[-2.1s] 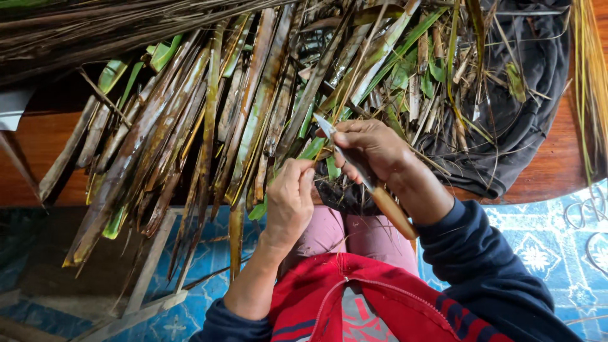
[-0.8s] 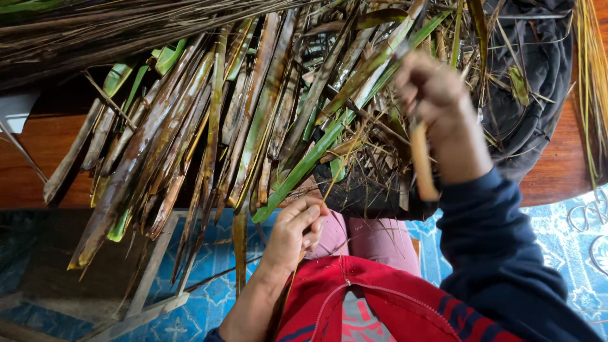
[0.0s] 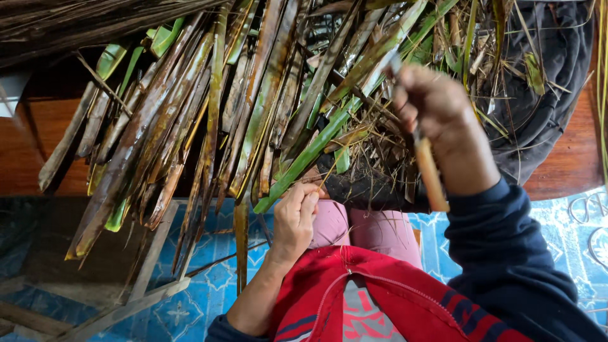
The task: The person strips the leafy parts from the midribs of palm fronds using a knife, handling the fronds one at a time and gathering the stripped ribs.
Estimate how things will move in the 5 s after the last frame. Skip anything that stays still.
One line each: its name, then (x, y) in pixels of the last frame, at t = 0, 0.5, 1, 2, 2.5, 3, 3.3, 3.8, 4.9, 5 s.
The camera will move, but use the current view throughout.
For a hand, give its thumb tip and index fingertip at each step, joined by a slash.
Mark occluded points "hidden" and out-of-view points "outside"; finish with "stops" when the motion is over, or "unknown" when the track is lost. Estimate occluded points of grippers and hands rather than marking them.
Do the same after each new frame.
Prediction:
knife with orange handle: (419, 141) (382, 203) (427, 133) (375, 228) (417, 156) (384, 198) (390, 193) (437, 99) (391, 182) (397, 164)
thin yellow palm midrib: (328, 176) (323, 174) (320, 175) (321, 183) (324, 199) (343, 162) (334, 175) (309, 183) (330, 172) (329, 176)
left hand: (312, 193)/(322, 197) (314, 185)/(320, 188) (304, 201)/(311, 200) (309, 195)/(321, 195) (305, 223)/(315, 226) (332, 167)/(342, 164) (325, 183)/(336, 184) (297, 208)/(305, 213) (322, 185)/(328, 187) (319, 194)/(324, 195)
right hand: (403, 74)/(398, 75) (343, 154)/(339, 157) (411, 62)/(407, 69) (332, 185)/(313, 164) (401, 90)/(392, 84) (352, 143)/(337, 136) (356, 139)/(345, 138) (445, 21)/(429, 14) (361, 121)/(350, 125) (375, 101)/(365, 106)

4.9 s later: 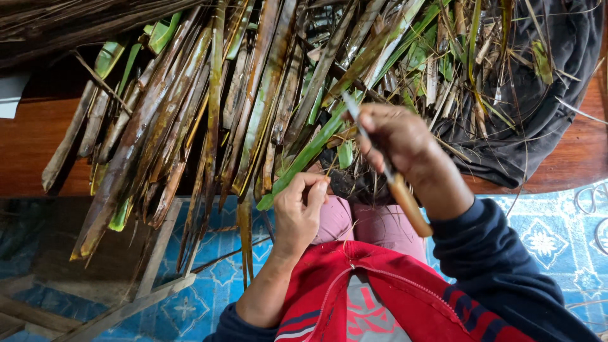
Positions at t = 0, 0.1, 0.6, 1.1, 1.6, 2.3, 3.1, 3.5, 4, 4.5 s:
knife with orange handle: (393, 178) (399, 159) (433, 119) (379, 210) (407, 138) (388, 179) (403, 179) (410, 154) (406, 194) (422, 207)
thin yellow palm midrib: (332, 169) (330, 173) (295, 172) (321, 176) (320, 186) (322, 177) (318, 180) (338, 195) (319, 178) (304, 185)
left hand: (323, 182)/(329, 184) (320, 191)/(326, 193) (286, 202)/(294, 204) (310, 184)/(318, 185) (307, 214)/(315, 215) (313, 195)/(321, 192) (309, 199)/(316, 199) (323, 222)/(327, 225) (308, 211)/(313, 208) (213, 226)/(225, 224)
right hand: (362, 116)/(351, 121) (376, 95)/(366, 100) (422, 44)/(407, 32) (337, 162)/(323, 150) (379, 70)/(362, 67) (360, 121)/(356, 123) (366, 142)/(351, 109) (392, 91)/(393, 105) (397, 136)/(379, 119) (424, 149)/(403, 130)

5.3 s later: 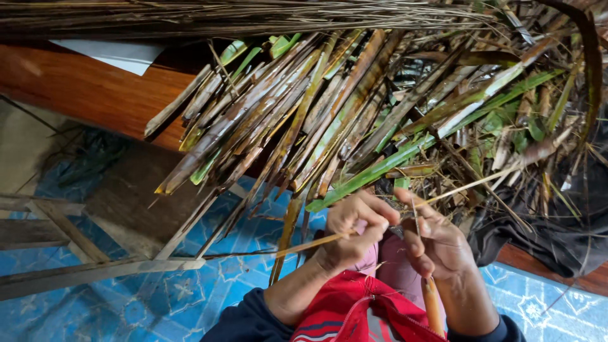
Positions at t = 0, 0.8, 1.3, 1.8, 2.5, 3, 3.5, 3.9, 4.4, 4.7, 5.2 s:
knife with orange handle: (427, 276) (440, 206) (422, 213) (437, 230) (433, 213) (468, 177) (480, 213) (460, 218) (440, 229) (454, 206) (422, 244)
thin yellow palm midrib: (404, 211) (343, 180) (397, 165) (402, 168) (400, 164) (404, 154) (414, 151) (418, 166) (393, 169) (404, 174) (385, 183)
left hand: (384, 219)/(381, 228) (304, 202)/(292, 198) (389, 172)/(389, 157) (392, 168)/(395, 170) (391, 162)/(395, 165) (379, 163)/(388, 165) (397, 155)/(405, 161) (403, 170)/(415, 180) (383, 166)/(388, 170) (386, 182)/(394, 191) (379, 178)/(379, 184)
right hand: (421, 228)/(400, 193) (457, 144)/(440, 134) (429, 159)/(417, 154) (433, 174)/(433, 139) (424, 155)/(419, 136) (476, 121)/(490, 87) (458, 149)/(462, 114) (432, 161)/(419, 154) (417, 171)/(409, 150) (438, 146)/(433, 140) (392, 189)/(380, 166)

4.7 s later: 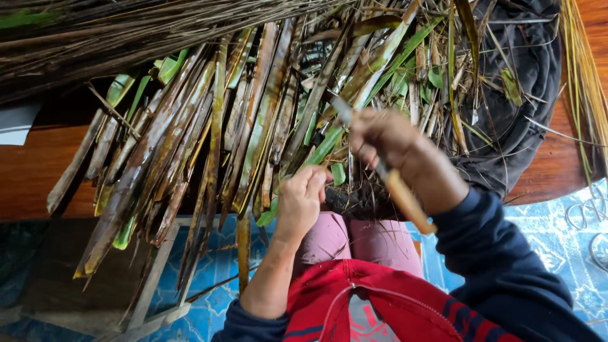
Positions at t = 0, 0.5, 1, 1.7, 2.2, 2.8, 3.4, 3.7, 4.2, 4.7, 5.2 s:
knife with orange handle: (389, 175) (372, 222) (408, 171) (388, 150) (361, 135) stops
thin yellow palm midrib: (334, 161) (321, 176) (322, 170) (307, 164) (329, 155) (447, 166) (537, 166) (574, 166) outside (597, 85) hidden
left hand: (321, 175)/(331, 181) (313, 173)/(316, 178) (307, 182)/(318, 186) (304, 191)/(314, 192) (303, 185)/(307, 171) (348, 206)/(337, 185) (335, 184)/(327, 161) (335, 182)/(327, 160) (336, 182)/(322, 159) (335, 183)/(322, 161) (328, 182)/(321, 166)
right hand: (355, 125)/(350, 120) (327, 181)/(311, 161) (382, 109)/(374, 116) (378, 91)/(374, 82) (367, 127)/(371, 119) (528, 177)/(504, 170) unknown

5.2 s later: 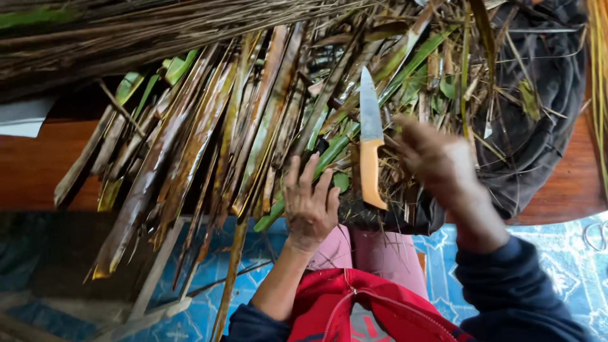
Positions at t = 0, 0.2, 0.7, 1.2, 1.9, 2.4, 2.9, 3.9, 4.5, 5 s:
knife with orange handle: (371, 142) (371, 142) (374, 131) (382, 124) (377, 126) (375, 128) (374, 129) (373, 130) (370, 130) (383, 123)
left hand: (338, 186)/(332, 169) (332, 186)/(331, 170) (271, 172)/(266, 163) (265, 175)/(261, 157) (285, 168)/(293, 147) (288, 166)/(293, 147) (290, 165)/(294, 148) (291, 164)/(295, 149) (292, 163)/(297, 149) (287, 169)/(291, 150)
right hand: (408, 135)/(397, 117) (358, 156)/(371, 127) (375, 147)/(389, 116) (399, 134)/(386, 117) (395, 142)/(381, 125) (395, 144)/(380, 125) (394, 144)/(378, 127) (392, 145)/(377, 127) (390, 143)/(377, 127) (408, 142)/(390, 115)

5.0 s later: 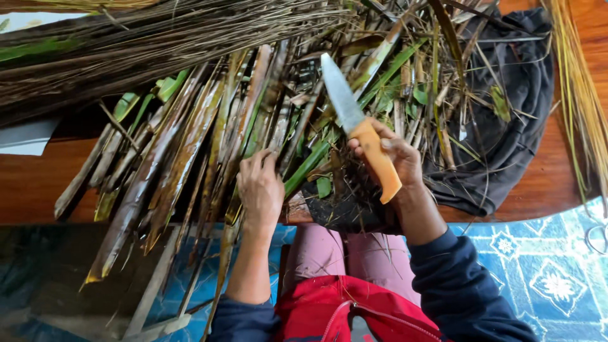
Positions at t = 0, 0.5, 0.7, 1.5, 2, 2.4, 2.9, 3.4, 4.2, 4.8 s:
knife with orange handle: (359, 128) (371, 128) (371, 131) (371, 133) (367, 134) (369, 135) (368, 134) (368, 135) (368, 136) (370, 140)
brown palm leaf strip: (251, 105) (251, 105) (251, 105) (242, 105) (244, 106) (295, 124) (274, 105) (259, 93) stops
green palm leaflet: (258, 128) (258, 128) (258, 128) (258, 128) (258, 128) (258, 128) hidden hidden (274, 59) (318, 109)
left hand: (273, 176)/(276, 158) (257, 167)/(257, 154) (262, 179)/(259, 164) (222, 164)/(219, 156) (213, 178)/(215, 167) (326, 210)/(319, 180) (287, 140)/(288, 131) (278, 110)/(283, 105) (281, 49)/(277, 67) (288, 148)/(299, 137)

